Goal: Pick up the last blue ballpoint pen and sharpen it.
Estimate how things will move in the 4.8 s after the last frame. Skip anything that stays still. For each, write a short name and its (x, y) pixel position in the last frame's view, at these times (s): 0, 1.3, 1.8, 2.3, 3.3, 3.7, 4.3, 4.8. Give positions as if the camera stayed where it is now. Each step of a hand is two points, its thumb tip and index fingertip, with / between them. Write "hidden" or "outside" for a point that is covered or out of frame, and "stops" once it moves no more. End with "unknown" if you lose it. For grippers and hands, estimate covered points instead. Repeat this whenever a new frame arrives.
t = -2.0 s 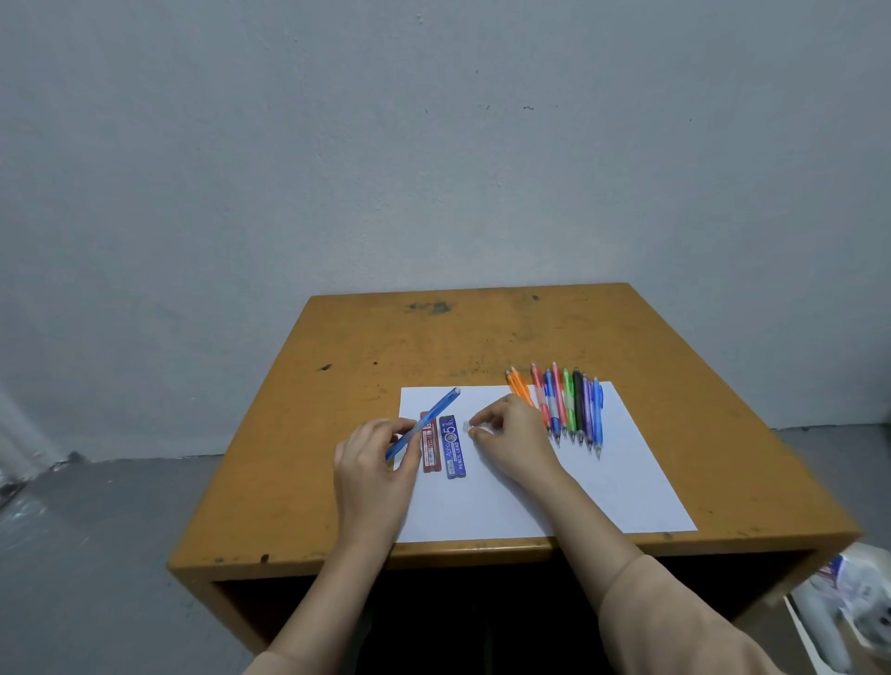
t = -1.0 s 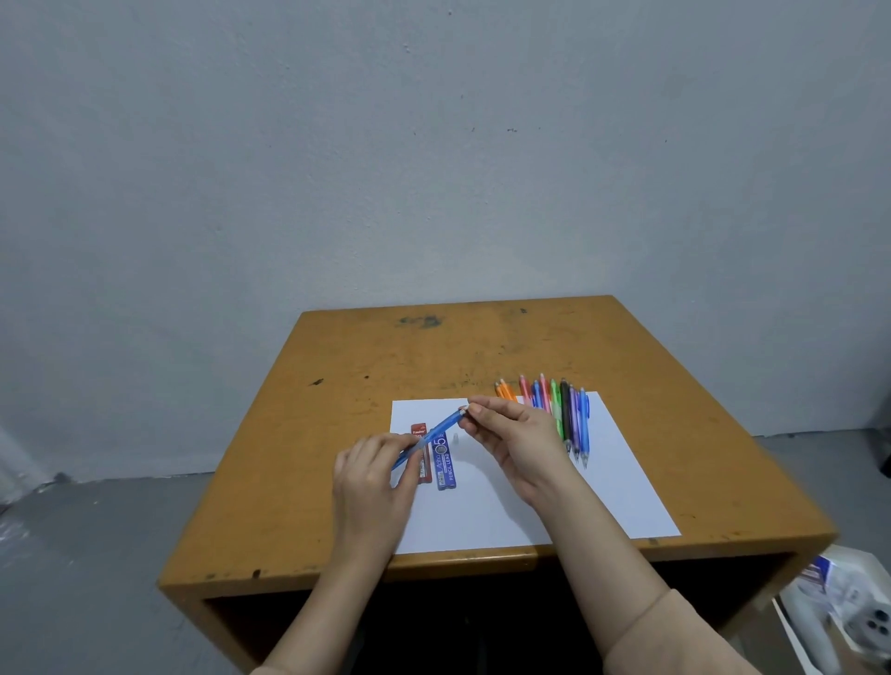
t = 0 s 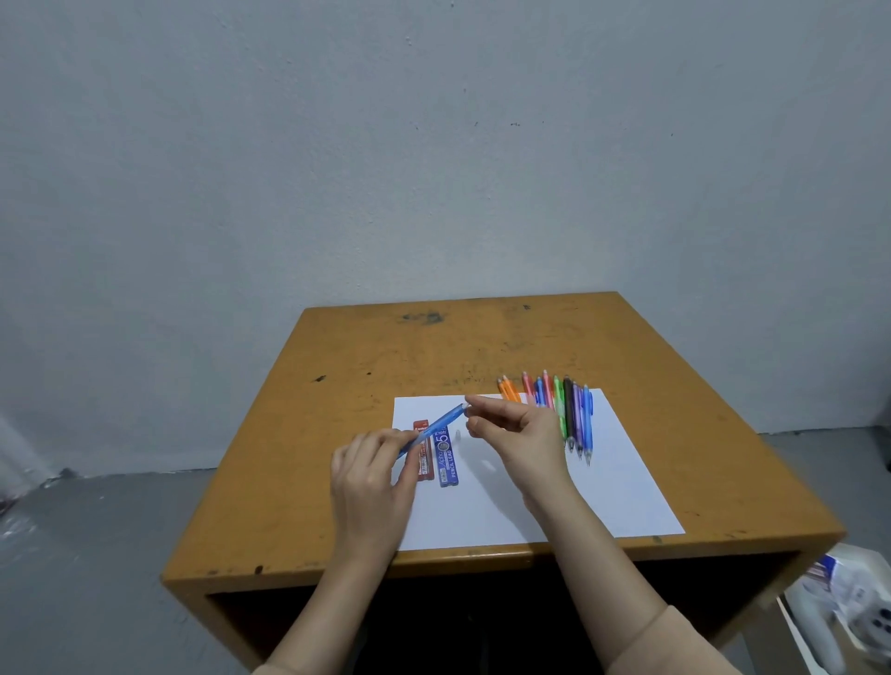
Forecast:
light blue mechanical pencil: (429, 431) (430, 427) (430, 429) (432, 429) (434, 430) (441, 430) (449, 428) (470, 404)
small clear pencil cap: hidden (455, 433) (468, 407) (466, 405) (465, 406) (473, 403) (493, 380) (519, 361)
left hand: (420, 442)/(415, 436) (418, 442)/(411, 436) (420, 443)/(412, 437) (422, 441)/(413, 437) (420, 442)/(412, 437) (427, 448)/(418, 439) (444, 444)/(430, 451) (425, 416)/(445, 446)
right hand: (472, 418)/(467, 394) (458, 428)/(453, 421) (474, 412)/(470, 397) (475, 402)/(471, 386) (464, 409)/(464, 393) (457, 412)/(451, 402) (491, 368)/(469, 377) (511, 355)/(505, 366)

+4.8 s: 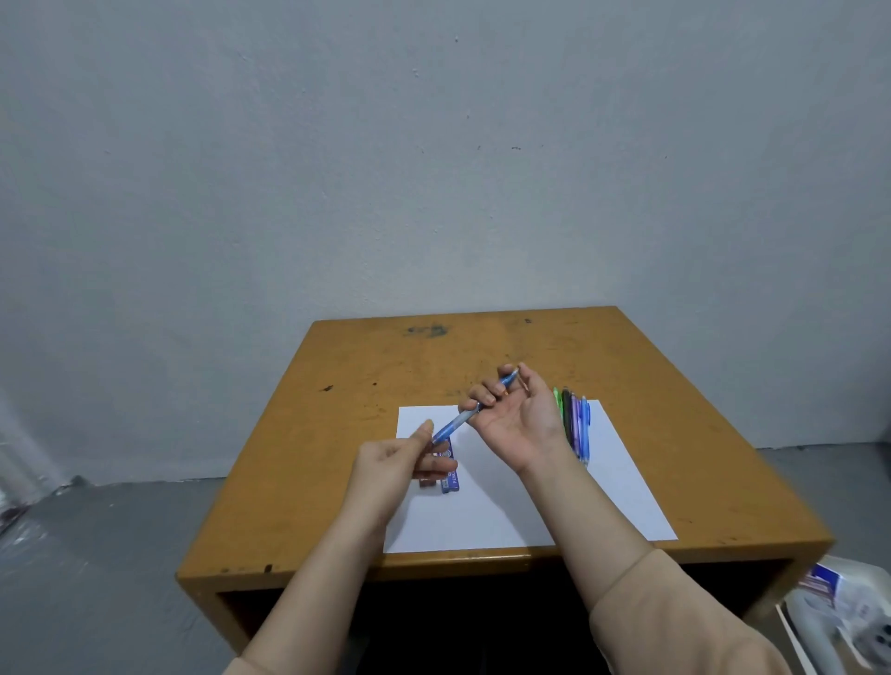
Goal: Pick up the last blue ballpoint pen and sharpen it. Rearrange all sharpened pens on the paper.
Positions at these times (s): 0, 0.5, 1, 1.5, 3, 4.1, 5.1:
light blue mechanical pencil: (471, 412) (474, 407) (475, 406) (478, 403) (503, 381) (508, 429) (508, 427)
small clear pencil cap: (517, 372) (524, 371) (527, 371) (529, 365) (516, 343) hidden hidden
left hand: (427, 423)/(446, 452) (403, 415)/(445, 446) (403, 415)/(447, 444) (408, 413)/(447, 442) (435, 437)/(434, 424) (413, 446)/(406, 431) (419, 452)/(417, 432)
right hand: (510, 366)/(504, 376) (514, 366)/(514, 374) (518, 367)/(517, 374) (523, 360)/(516, 368) (504, 365)/(513, 344) (491, 401)/(495, 389) (441, 463)/(442, 434)

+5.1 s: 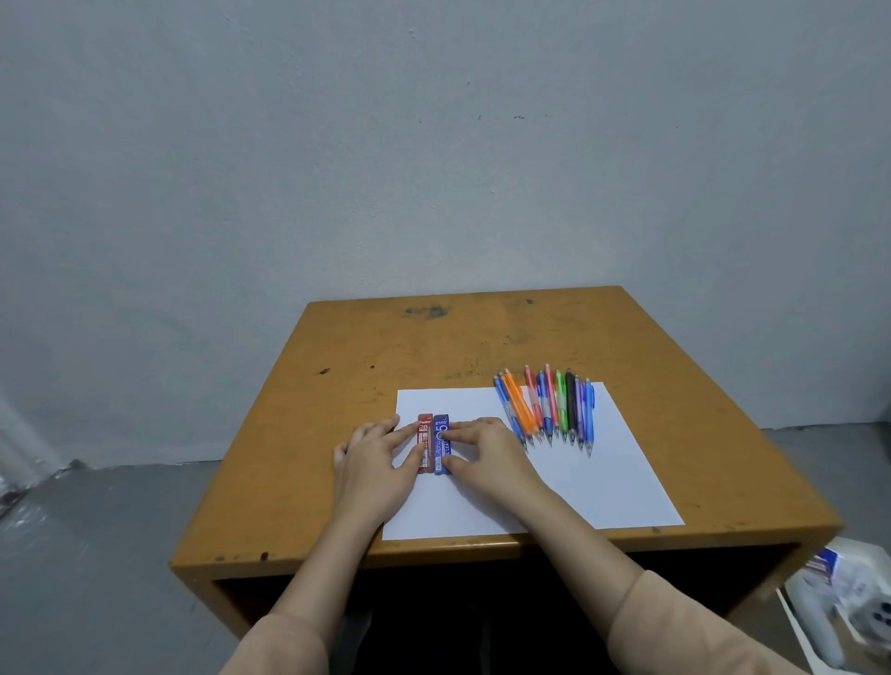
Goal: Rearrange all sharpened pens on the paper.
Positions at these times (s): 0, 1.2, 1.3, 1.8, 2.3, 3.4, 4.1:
light blue mechanical pencil: (510, 411) (511, 415) (514, 421) (510, 413) (476, 439) (452, 446) (454, 449)
bunch of colorful mechanical pencils: (554, 405) (554, 404) (557, 402) (561, 398) (536, 427) (511, 448) (526, 461)
left hand: (419, 437)/(416, 417) (508, 399)/(508, 382) (519, 398)/(518, 377) (534, 415)/(541, 393) (500, 441)/(509, 415) (485, 459)/(490, 425) (450, 444)/(448, 428)
right hand: (441, 448)/(442, 418) (552, 396)/(543, 374) (559, 395)/(556, 371) (554, 402)/(547, 385) (521, 421)/(520, 399) (502, 434)/(504, 410) (513, 429)/(506, 413)

